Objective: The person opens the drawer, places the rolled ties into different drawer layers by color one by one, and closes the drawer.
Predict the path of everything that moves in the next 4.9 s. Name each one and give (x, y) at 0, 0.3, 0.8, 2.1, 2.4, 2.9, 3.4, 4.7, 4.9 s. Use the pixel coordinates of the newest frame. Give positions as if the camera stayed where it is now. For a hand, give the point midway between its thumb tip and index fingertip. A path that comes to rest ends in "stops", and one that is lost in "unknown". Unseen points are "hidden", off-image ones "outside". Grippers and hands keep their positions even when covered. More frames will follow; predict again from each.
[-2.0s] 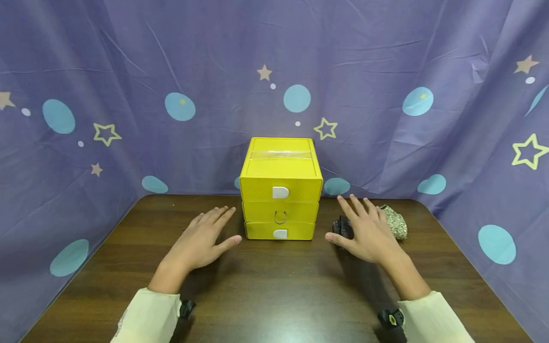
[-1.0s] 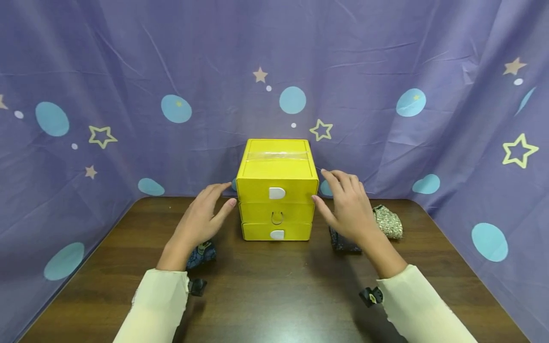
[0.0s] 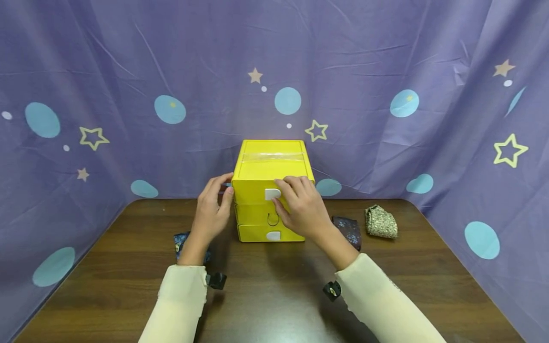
right hand: (268, 190) (262, 193) (259, 193) (261, 192) (261, 194) (261, 196) (261, 198) (261, 205) (260, 206)

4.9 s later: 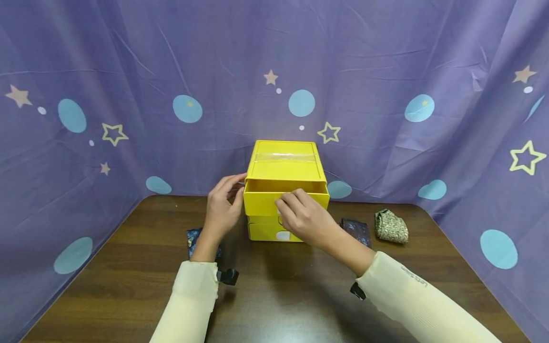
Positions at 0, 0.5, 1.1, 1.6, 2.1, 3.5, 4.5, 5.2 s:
yellow plastic drawer with white handle: (286, 198) (286, 200) (286, 201) (286, 204) (286, 205) (286, 211) (285, 215) (284, 219)
right hand: (273, 205) (273, 207) (274, 211) (272, 214) (273, 218) (273, 229) (270, 236) (268, 243)

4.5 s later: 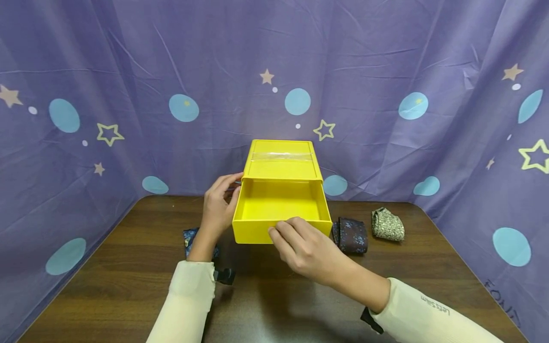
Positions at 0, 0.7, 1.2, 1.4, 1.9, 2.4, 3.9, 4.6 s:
right hand: (267, 234) (265, 240) (266, 243) (266, 244) (265, 247) (266, 246) (357, 193) (371, 211)

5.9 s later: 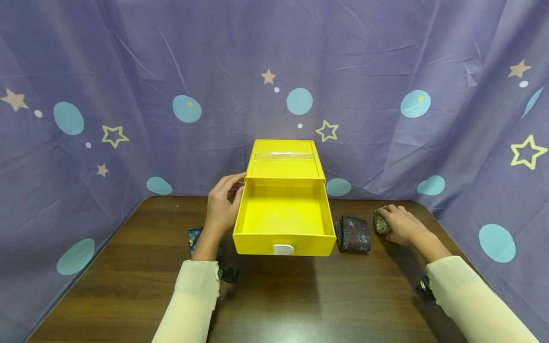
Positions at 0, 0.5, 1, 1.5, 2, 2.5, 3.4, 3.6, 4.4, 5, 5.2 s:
green-gold patterned rolled tie: (386, 222) (384, 222) (383, 220) (384, 215) (382, 202) (381, 181) (367, 159) (361, 154) (339, 142) (315, 151) (306, 158)
right hand: (376, 224) (377, 223) (376, 223) (377, 215) (377, 202) (376, 181) (365, 154) (359, 150) (340, 139) (317, 149) (309, 158)

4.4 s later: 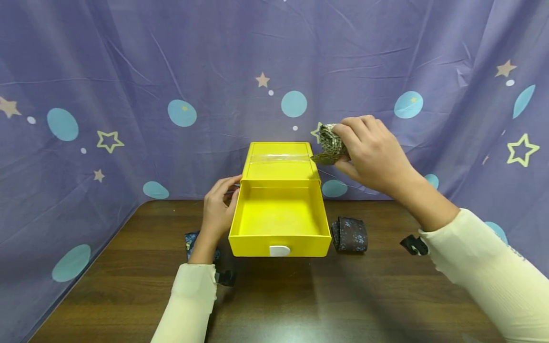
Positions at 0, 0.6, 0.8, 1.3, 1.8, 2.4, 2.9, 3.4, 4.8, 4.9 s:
green-gold patterned rolled tie: (332, 144) (307, 154) (298, 160) (279, 180) (275, 195) (273, 203) (274, 205) (279, 206) (280, 202) (280, 202)
right hand: (333, 141) (309, 151) (302, 160) (282, 179) (273, 196) (271, 203) (269, 207) (267, 213) (262, 224) (262, 229)

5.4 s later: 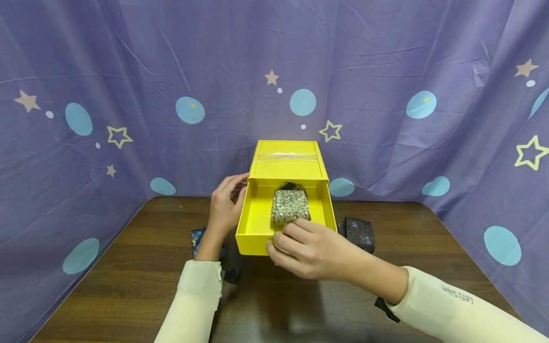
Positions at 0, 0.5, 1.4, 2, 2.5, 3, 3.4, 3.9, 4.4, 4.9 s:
yellow plastic drawer with white handle: (287, 219) (288, 219) (288, 217) (288, 216) (289, 214) (290, 210) (289, 207) (289, 205) stops
right hand: (265, 250) (265, 255) (269, 245) (271, 243) (271, 238) (272, 229) (272, 223) (272, 220) (272, 215) (272, 212)

